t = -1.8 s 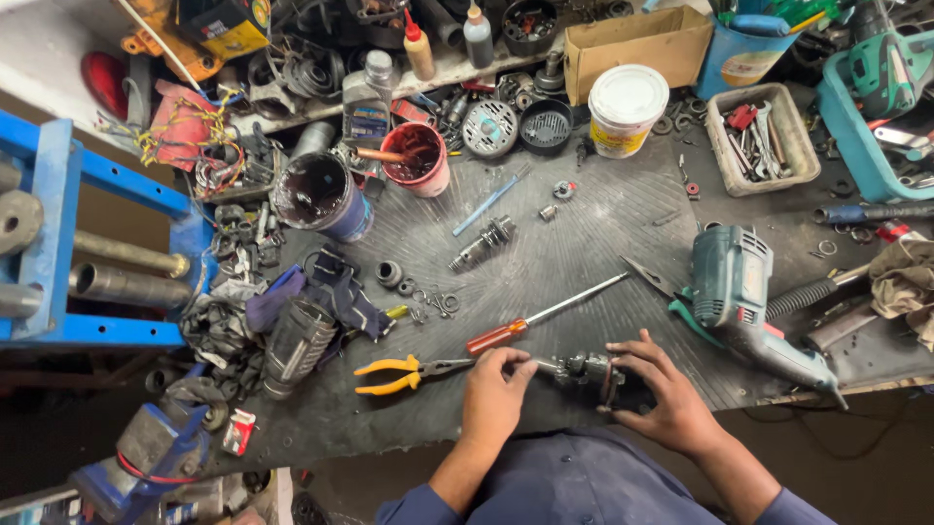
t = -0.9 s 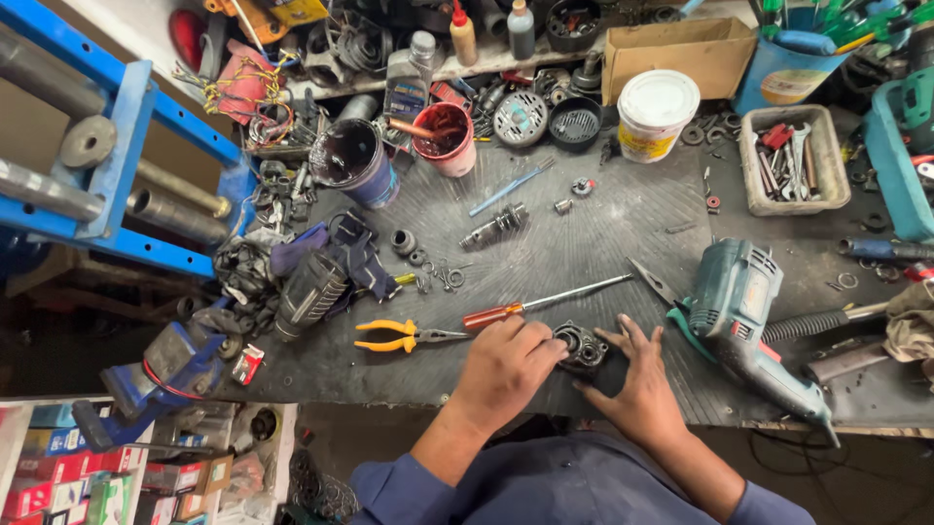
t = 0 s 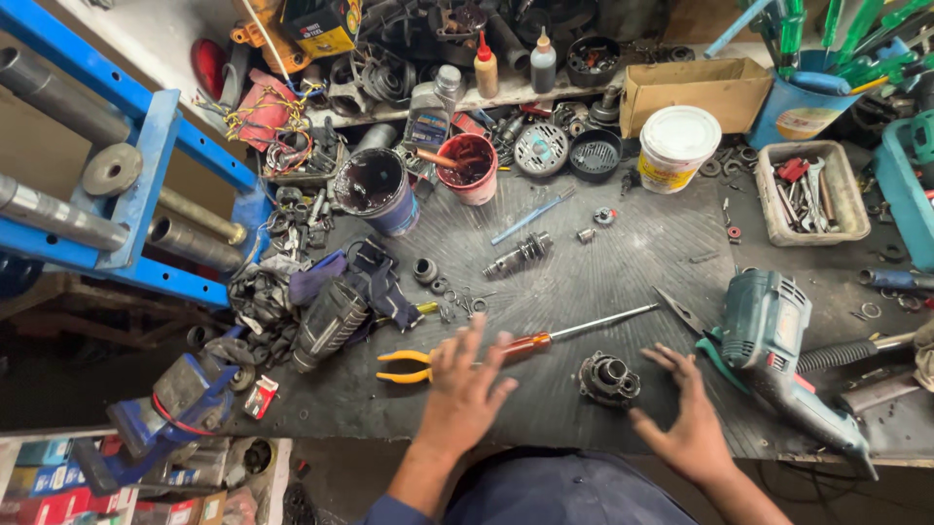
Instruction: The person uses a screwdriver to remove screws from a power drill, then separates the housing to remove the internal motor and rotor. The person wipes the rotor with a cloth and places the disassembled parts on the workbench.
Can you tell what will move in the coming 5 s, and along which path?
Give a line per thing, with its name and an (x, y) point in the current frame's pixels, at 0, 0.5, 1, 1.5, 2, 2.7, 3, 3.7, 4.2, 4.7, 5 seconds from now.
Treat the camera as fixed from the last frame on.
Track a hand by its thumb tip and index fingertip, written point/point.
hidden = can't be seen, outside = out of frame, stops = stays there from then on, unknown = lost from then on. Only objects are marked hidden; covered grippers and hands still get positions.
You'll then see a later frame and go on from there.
small silver metal cylinder: (587, 235) (590, 234) (594, 259) (505, 438) (511, 433) (520, 429) (520, 430) (515, 430) (500, 433) (517, 397) (510, 395)
left hand: (514, 383)/(505, 334) (425, 367)/(411, 330) (432, 391)/(426, 355) (498, 466)/(498, 424) (500, 445)/(509, 422) (505, 441)/(515, 412) (504, 439)/(506, 409) (504, 433)/(501, 416) (485, 425)/(498, 410) (439, 350)/(437, 313) (403, 307)/(392, 300)
right hand: (630, 410)/(662, 345) (592, 244)/(580, 217) (600, 275)/(603, 250) (514, 470)/(510, 433) (515, 460)/(522, 426) (523, 462)/(527, 430) (522, 458)/(530, 427) (514, 451)/(525, 422) (506, 456)/(514, 431) (525, 414)/(528, 391) (526, 407)/(531, 388)

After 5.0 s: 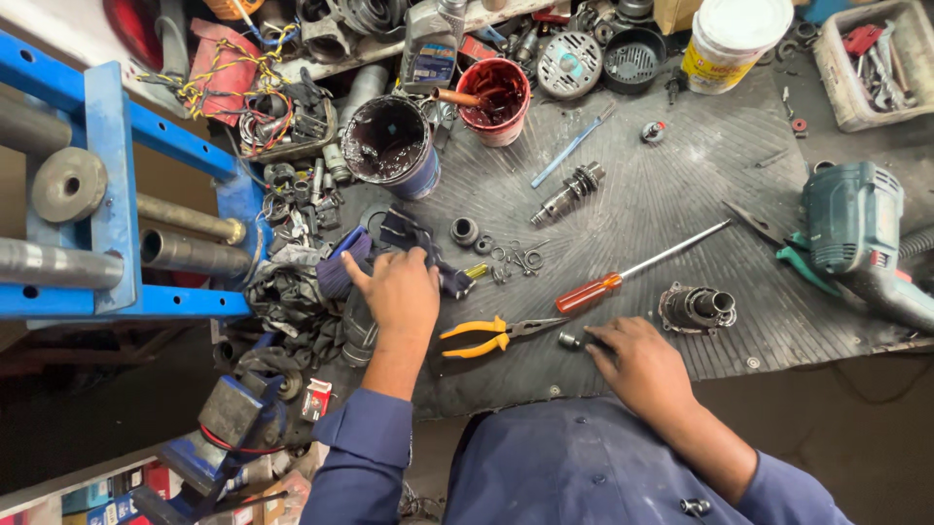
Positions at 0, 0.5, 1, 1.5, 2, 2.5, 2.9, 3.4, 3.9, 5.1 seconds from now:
navy cloth with white stripes: (416, 245) (560, 344) (575, 328) (599, 346) (586, 367) (559, 376) (575, 380) (578, 378) (593, 361) (590, 356)
left hand: (432, 273)/(418, 268) (559, 366)/(544, 350) (574, 339)/(559, 328) (590, 340)/(587, 323) (556, 340)/(553, 328) (560, 360)/(562, 344) (573, 384)/(572, 358) (576, 374)/(574, 357) (590, 359)/(575, 347) (559, 356)/(550, 339)
right hand: (589, 349)/(588, 329) (602, 365)/(596, 339) (619, 384)/(602, 361) (623, 357)/(604, 322) (601, 327)/(587, 339) (576, 356)/(567, 334) (598, 354)/(596, 348) (593, 359)/(593, 345) (604, 333)/(591, 330) (587, 357)/(571, 339)

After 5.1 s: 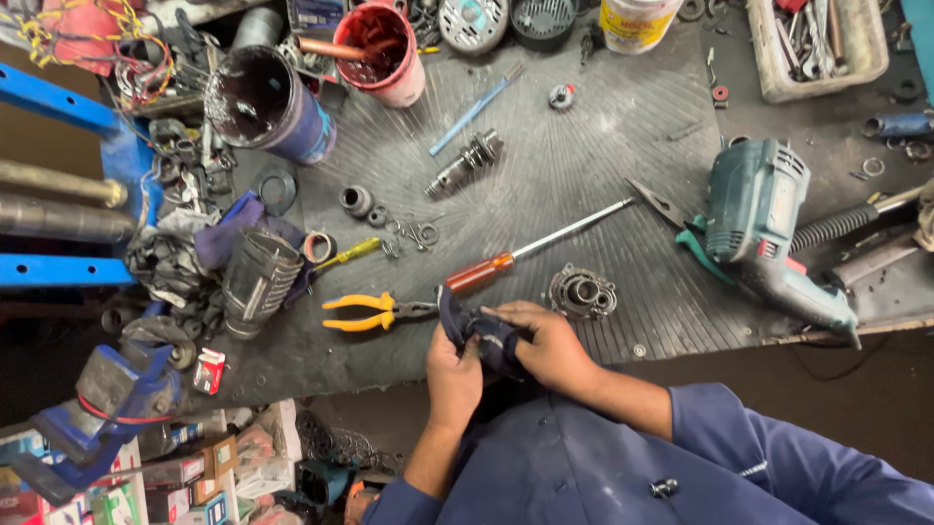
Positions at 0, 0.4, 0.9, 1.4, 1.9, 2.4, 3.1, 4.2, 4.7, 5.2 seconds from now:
navy cloth with white stripes: (486, 335) (485, 327) (490, 329) (514, 339) (514, 342) (511, 339) (492, 328) (585, 363) (697, 334) (553, 412)
left hand: (479, 331)/(472, 313) (483, 320)/(473, 300) (473, 319)/(467, 306) (480, 332)/(482, 325) (481, 333)/(482, 321) (482, 335)/(483, 322) (459, 333)/(466, 306) (560, 348)/(586, 340) (668, 470)/(705, 427) (538, 411)/(545, 404)
right hand: (501, 334)/(487, 315) (507, 328)/(495, 308) (545, 358)/(533, 332) (592, 311)/(600, 275) (589, 310)/(600, 277) (588, 310)/(601, 278) (614, 304)/(633, 253) (578, 394)/(580, 363) (771, 316)/(691, 307) (654, 515)/(546, 422)

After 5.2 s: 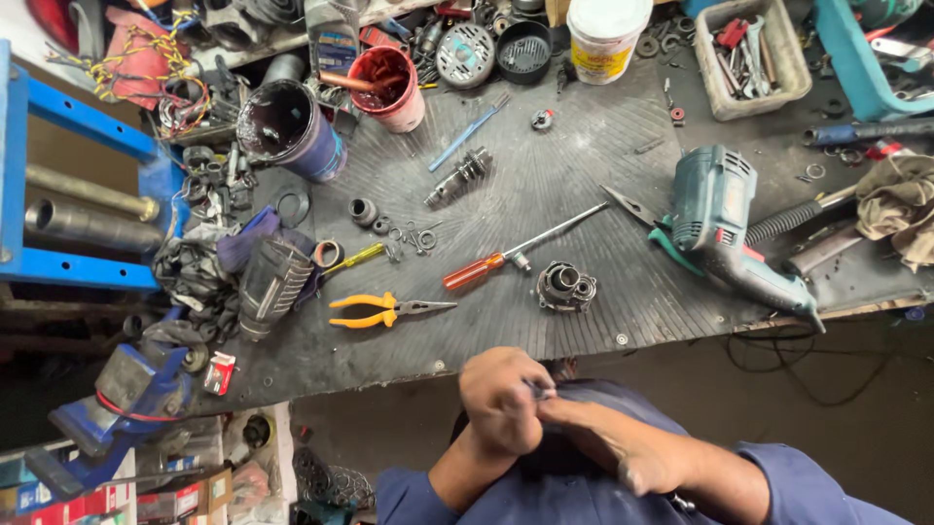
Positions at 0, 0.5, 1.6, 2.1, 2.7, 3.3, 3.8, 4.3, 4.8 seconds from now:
navy cloth with white stripes: (543, 394) (585, 374) (497, 324) (500, 324) (492, 312) (547, 313) (489, 293) (444, 324) (366, 337)
left hand: (528, 387)/(536, 390) (568, 362)/(598, 356) (522, 336)/(511, 312) (523, 335)/(510, 311) (500, 312)/(491, 300) (566, 294)/(557, 296) (478, 298)/(490, 267) (358, 317)/(377, 312) (359, 354)/(370, 333)
right hand: (639, 480)/(538, 412) (560, 379)/(631, 282) (549, 345)/(579, 291) (578, 296)/(578, 289) (601, 308)/(605, 292) (637, 316)/(538, 326) (525, 302)/(525, 262) (527, 306)/(536, 316) (504, 260)/(510, 234)

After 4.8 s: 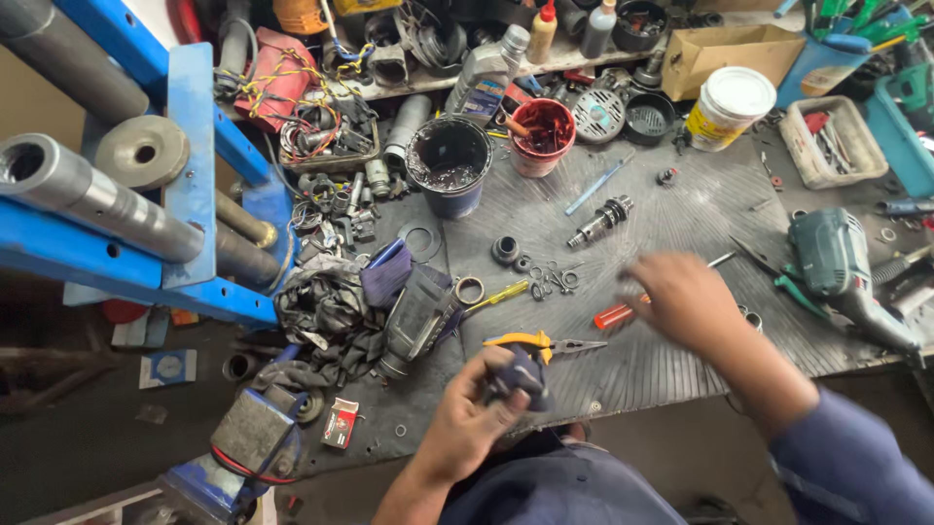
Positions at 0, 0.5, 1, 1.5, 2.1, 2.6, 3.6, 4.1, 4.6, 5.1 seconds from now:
navy cloth with white stripes: (518, 378) (478, 433) (458, 437) (635, 315) (600, 355) (596, 363) (597, 356) (654, 352) (696, 391) (690, 361)
steel spindle shaft with gear: (600, 222) (580, 209) (665, 190) (689, 312) (610, 340) (613, 367) (614, 352) (656, 335) hidden hidden
left hand: (519, 396)/(515, 374) (438, 474)/(468, 453) (429, 442)/(427, 376) (661, 312)/(648, 291) (598, 352)/(618, 305) (569, 364)/(546, 328) (583, 311)/(557, 295) (650, 320)/(612, 298) (681, 309)/(645, 297) (591, 301)/(588, 286)
right hand: (620, 302)/(624, 278) (577, 237)/(581, 234) (678, 175)/(680, 173) (661, 338)/(674, 313) (626, 381)/(585, 381) (611, 394)/(628, 364) (593, 415)/(584, 386) (631, 409)/(634, 389) (722, 421)/(692, 480) (715, 418)/(711, 372)

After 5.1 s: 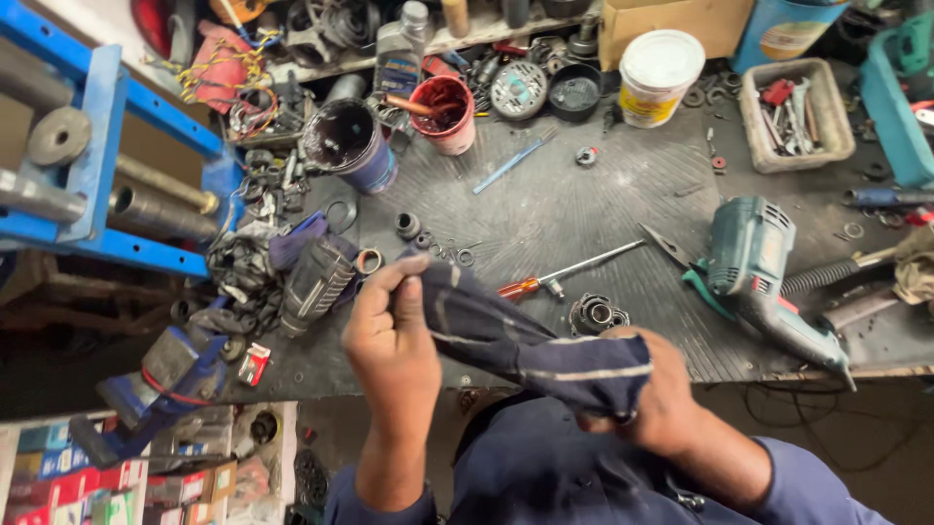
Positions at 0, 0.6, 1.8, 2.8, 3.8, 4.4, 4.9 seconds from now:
navy cloth with white stripes: (533, 347) (573, 352) (438, 381) (529, 349) (530, 366) (494, 316) (448, 321)
steel spindle shaft with gear: hidden (532, 341) hidden hidden (561, 357) (544, 374) (575, 356)
left hand: (412, 279)/(418, 265) (481, 350)/(482, 332) (431, 327)/(437, 359) (525, 337)/(512, 331) (546, 364)/(540, 311) (468, 284)/(472, 289) (440, 318)/(421, 293)
right hand: (578, 408)/(576, 362) (544, 369)/(564, 329) (419, 398)/(429, 381) (505, 373)/(515, 373) (553, 388)/(552, 378) (561, 384)/(571, 367) (548, 400)/(560, 389)

